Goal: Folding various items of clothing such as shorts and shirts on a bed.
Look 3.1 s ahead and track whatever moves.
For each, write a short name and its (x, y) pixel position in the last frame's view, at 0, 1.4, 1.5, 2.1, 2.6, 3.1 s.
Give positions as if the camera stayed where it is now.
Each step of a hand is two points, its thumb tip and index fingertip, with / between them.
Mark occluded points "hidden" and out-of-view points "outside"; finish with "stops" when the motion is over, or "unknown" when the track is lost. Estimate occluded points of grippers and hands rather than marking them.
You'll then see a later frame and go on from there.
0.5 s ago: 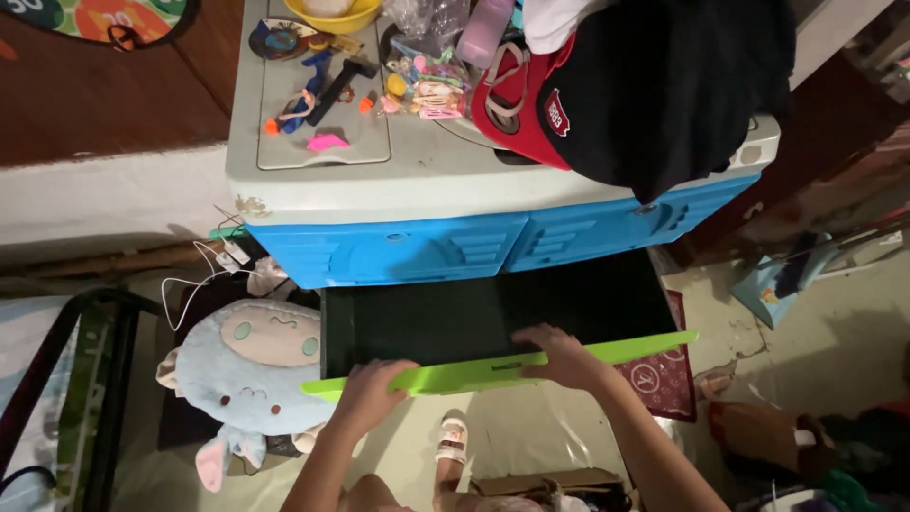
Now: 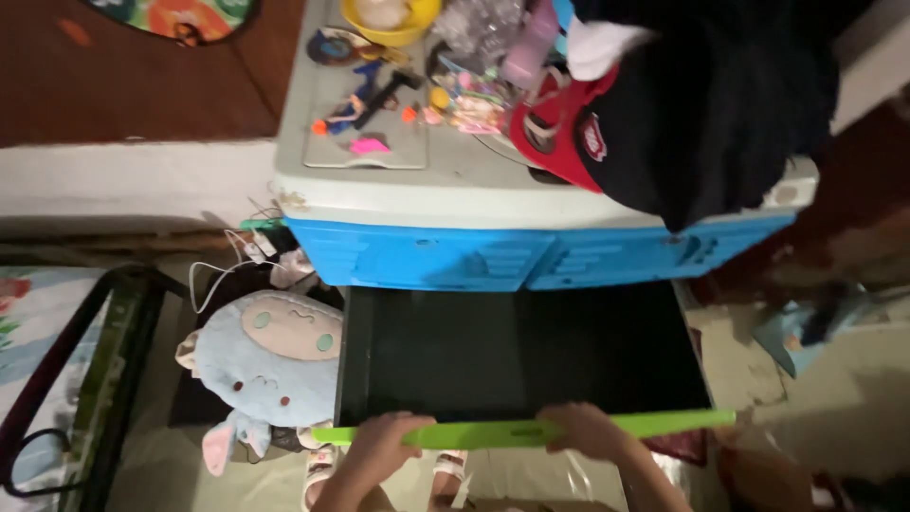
dark plastic drawer with lime green front: (520, 373) (344, 398) (344, 398) hidden hidden hidden
left hand: (419, 452)/(431, 418) outside outside outside outside outside
right hand: (547, 450)/(539, 418) (218, 450)/(209, 449) (154, 487)/(141, 487) outside outside outside

